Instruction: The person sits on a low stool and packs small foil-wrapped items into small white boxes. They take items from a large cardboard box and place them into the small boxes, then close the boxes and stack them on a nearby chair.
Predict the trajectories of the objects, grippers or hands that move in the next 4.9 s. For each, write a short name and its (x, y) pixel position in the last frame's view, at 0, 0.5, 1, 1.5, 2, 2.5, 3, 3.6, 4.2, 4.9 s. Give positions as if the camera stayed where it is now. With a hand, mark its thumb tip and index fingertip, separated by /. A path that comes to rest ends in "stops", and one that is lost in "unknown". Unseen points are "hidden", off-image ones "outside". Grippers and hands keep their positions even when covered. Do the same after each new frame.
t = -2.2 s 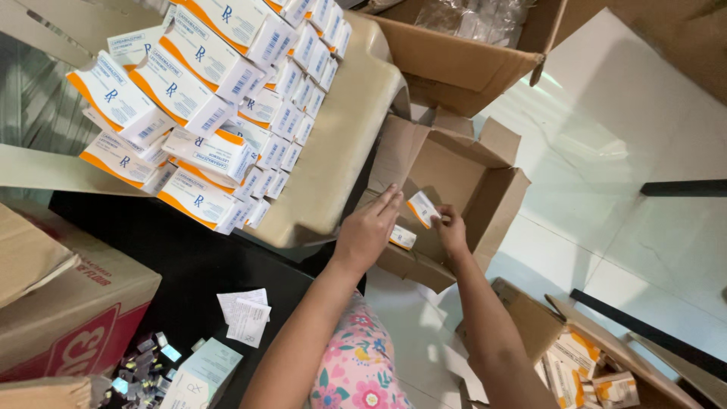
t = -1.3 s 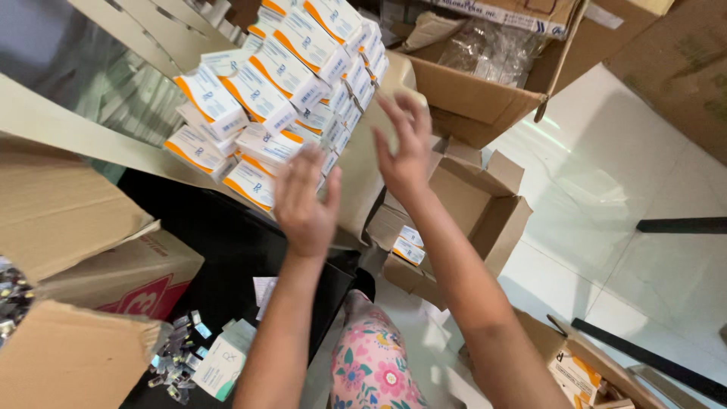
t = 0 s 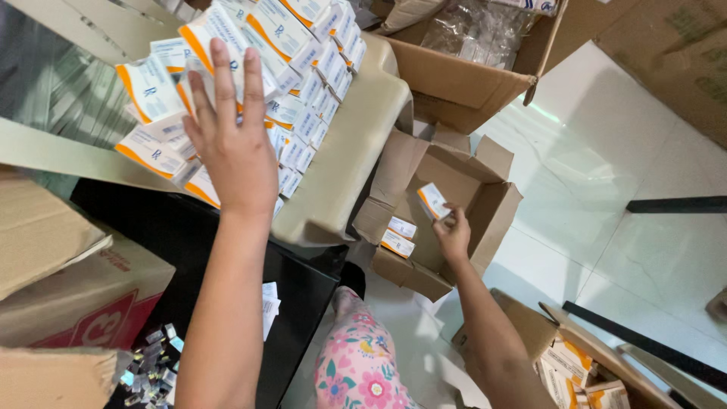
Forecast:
white and orange medicine box: (433, 201) (405, 223) (407, 223) (411, 221) hidden hidden hidden hidden hidden hidden
white and orange medicine box: (233, 48) (237, 58) (443, 196) (437, 200) hidden hidden hidden hidden hidden hidden
white and orange medicine box: (212, 55) (199, 65) (401, 197) (397, 195) (401, 191) (416, 217) (408, 216) (405, 216) (402, 215) hidden
white and orange medicine box: (237, 148) (237, 148) (237, 148) (237, 148) (237, 148) (237, 148) (237, 148) (245, 132) (431, 216) hidden
white and orange medicine box: (151, 89) (151, 89) (151, 89) (151, 89) (151, 89) (151, 89) (151, 89) (148, 90) (276, 153) (418, 206)
left hand: (246, 114)/(255, 51) (255, 128)/(257, 76) (430, 235)/(449, 216) (396, 223)/(387, 172) (402, 224)/(390, 177) (392, 229)/(414, 190) (394, 222)/(395, 179) (207, 124)/(123, 88) (306, 194)/(244, 156) (413, 244)/(410, 189)
right hand: (436, 222)/(446, 207) (418, 228)/(416, 207) (455, 227)/(428, 191) (433, 206)/(443, 204) (404, 213)/(416, 197) (428, 223)/(428, 207) (410, 215)/(428, 196) (255, 168)/(250, 119) (437, 235)/(446, 212) (421, 214)/(431, 194)

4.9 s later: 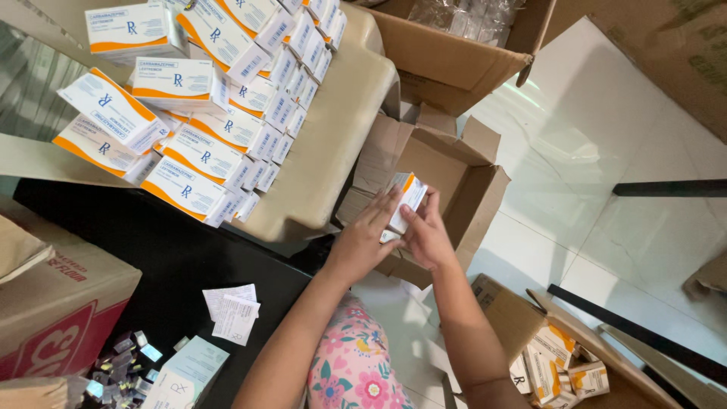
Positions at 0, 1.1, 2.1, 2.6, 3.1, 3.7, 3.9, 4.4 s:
white and orange medicine box: (186, 190) (174, 199) (368, 206) (374, 200) (403, 218) (406, 252) (411, 254) hidden
white and orange medicine box: (204, 155) (204, 155) (403, 239) (410, 246) hidden hidden hidden hidden
white and orange medicine box: (111, 108) (111, 108) (111, 108) (111, 108) (111, 108) (111, 108) (111, 108) (111, 135)
left hand: (401, 242)/(396, 186) (242, 207)/(189, 181) (381, 247)/(377, 214) (386, 241)/(386, 209) (394, 253)/(399, 229) (398, 245)/(395, 219) (393, 243)/(389, 220) (164, 159)/(96, 130)
right hand: (409, 209)/(419, 189) (334, 178)/(338, 154) (415, 254)/(419, 232) (421, 256)/(422, 242) (404, 253)/(405, 237) (416, 262)/(420, 246) (421, 257)/(428, 233) (314, 211)/(312, 183)

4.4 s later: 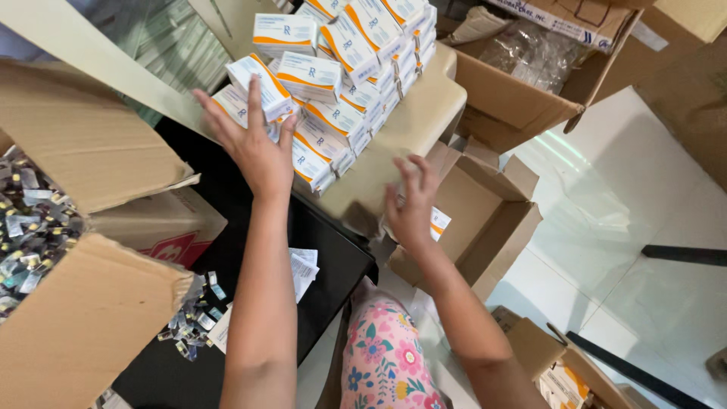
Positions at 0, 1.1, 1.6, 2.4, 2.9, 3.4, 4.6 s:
white and orange medicine box: (260, 86) (328, 148) (463, 207) (493, 228) (459, 243) (456, 245) hidden
white and orange medicine box: hidden (439, 161) (460, 260) (455, 265) stops
white and orange medicine box: (309, 165) (309, 165) (309, 165) (309, 165) (309, 165) (300, 160) (440, 198)
left hand: (289, 115)/(252, 80) (357, 173)/(326, 140) (456, 224)/(467, 194) (463, 239)/(457, 205) (465, 229)/(460, 204) (334, 171)/(304, 136) (453, 226)/(451, 190)
right hand: (391, 188)/(398, 161) (451, 196)/(462, 168) (469, 267)/(477, 256) (489, 228)/(502, 225) (463, 244)/(469, 232) (413, 189)/(426, 170) (452, 261)/(465, 244)

